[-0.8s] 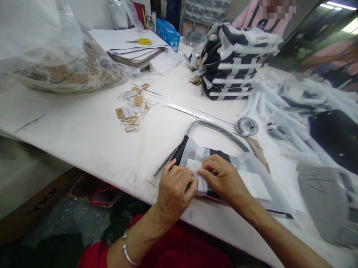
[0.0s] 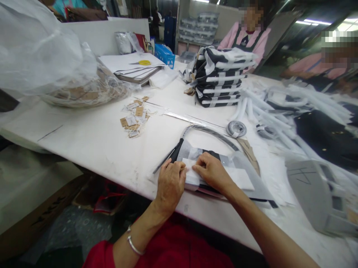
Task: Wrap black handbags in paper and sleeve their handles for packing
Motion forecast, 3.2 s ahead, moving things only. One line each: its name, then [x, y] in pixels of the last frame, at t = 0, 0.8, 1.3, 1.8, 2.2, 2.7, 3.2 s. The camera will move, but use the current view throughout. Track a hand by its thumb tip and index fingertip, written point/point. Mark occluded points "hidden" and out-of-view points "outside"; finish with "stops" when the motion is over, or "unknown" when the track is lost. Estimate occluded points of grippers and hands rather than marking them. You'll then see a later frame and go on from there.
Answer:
translucent white paper strip: [192, 176] [192, 173] [191, 173] [194, 168] [194, 171] [192, 174] [185, 174]
piece of clear tape: hidden hidden hidden hidden outside [228, 194] [189, 169]
left hand: [185, 169]/[186, 169] [193, 190]/[201, 179] [189, 191]/[201, 181] [188, 190]/[202, 177] [190, 192]/[201, 178] [194, 192]/[200, 180] [194, 192]/[199, 180]
right hand: [195, 166]/[198, 170] [193, 166]/[197, 169] outside outside outside [231, 194]/[238, 199] [192, 172]/[194, 165]

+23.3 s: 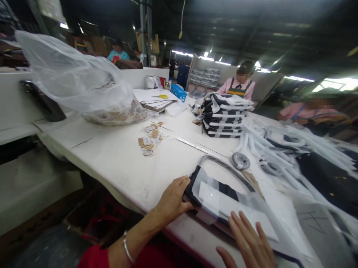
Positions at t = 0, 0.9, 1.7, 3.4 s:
left hand: [194, 210]/[191, 180] [151, 152]/[151, 151] [143, 127]/[142, 133] [172, 153]/[172, 151]
right hand: [219, 239]/[225, 218] [211, 216]/[205, 200] [205, 218]/[203, 201] unknown

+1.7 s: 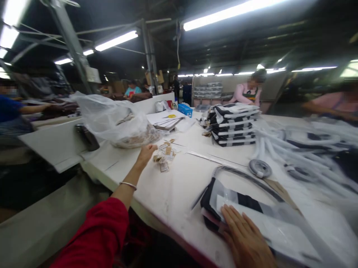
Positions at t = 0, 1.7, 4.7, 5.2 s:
brown and white hang tag set: hidden [190, 165] [200, 171] [243, 171]
left hand: [156, 146]/[155, 151] [183, 165]/[183, 163] unknown

